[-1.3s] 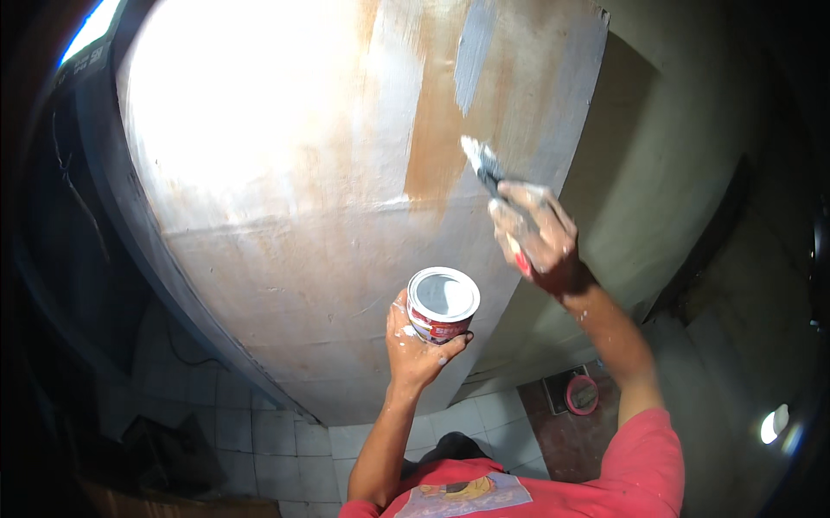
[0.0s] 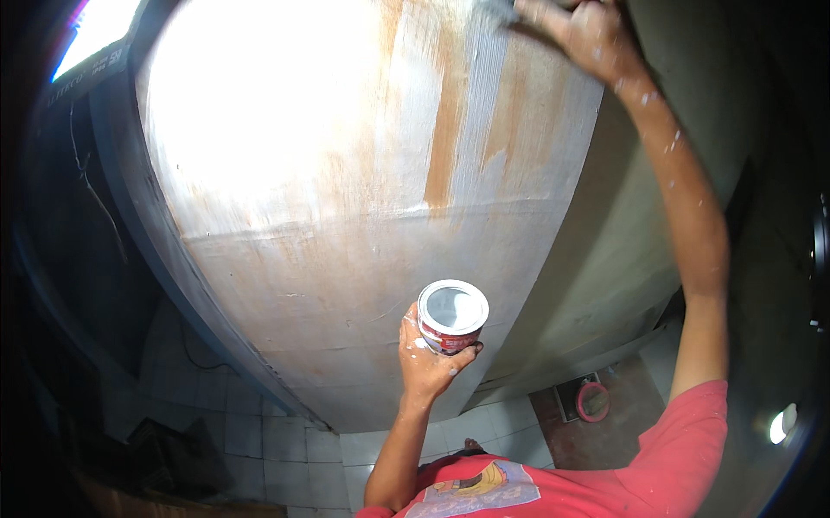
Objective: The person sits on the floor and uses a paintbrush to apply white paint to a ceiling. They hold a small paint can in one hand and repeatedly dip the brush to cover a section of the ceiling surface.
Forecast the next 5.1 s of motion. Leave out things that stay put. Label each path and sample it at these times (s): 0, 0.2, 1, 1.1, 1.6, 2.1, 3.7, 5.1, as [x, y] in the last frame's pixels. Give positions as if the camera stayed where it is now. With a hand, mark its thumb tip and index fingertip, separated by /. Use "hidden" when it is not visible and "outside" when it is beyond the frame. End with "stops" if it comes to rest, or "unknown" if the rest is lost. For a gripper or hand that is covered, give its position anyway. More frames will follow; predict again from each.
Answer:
paintbrush with red-tipped handle: [521, 9] [509, 22] [453, 94] [446, 187] [511, 18] [469, 193] hidden [508, 205]
left hand: [478, 345]/[429, 302] [479, 347]/[429, 304] [472, 348]/[425, 308] [471, 347]/[424, 306] [476, 350]/[429, 308] [475, 348]/[425, 310] [472, 355]/[425, 315] [465, 359]/[420, 314]
right hand: [512, 22]/[507, 16] [507, 33]/[498, 21] [465, 117]/[454, 103] [456, 201]/[446, 194] [496, 47]/[487, 37] [477, 204]/[473, 192] [537, 27]/[533, 23] [517, 225]/[508, 209]

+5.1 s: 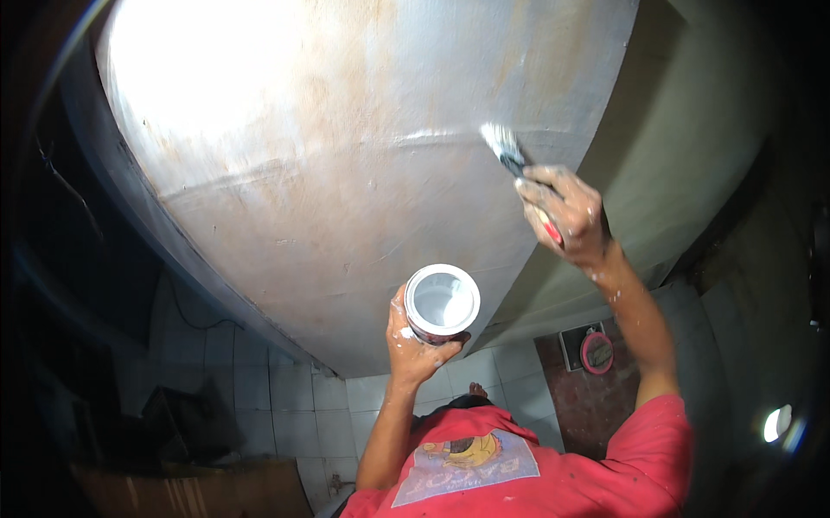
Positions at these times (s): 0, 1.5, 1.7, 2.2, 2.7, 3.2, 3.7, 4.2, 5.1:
small red paint can with white rim: [441, 303] [441, 329] [442, 328] [446, 323] [443, 313] [445, 304] [442, 264] [432, 267] [429, 274]
paintbrush with red-tipped handle: [523, 179] [454, 320] [466, 315] [497, 293] [462, 310] [507, 279] outside hidden hidden
left hand: [461, 336]/[417, 285] [455, 360]/[421, 305] [453, 357]/[421, 305] [455, 355]/[424, 302] [457, 347]/[425, 293] [464, 339]/[425, 285] [476, 310]/[412, 241] [466, 306]/[403, 250] [466, 310]/[399, 257]
right hand: [530, 202]/[522, 185] [447, 329]/[449, 317] [460, 318]/[464, 307] [490, 291]/[498, 291] [455, 317]/[458, 306] [509, 271]/[512, 272] outside unknown

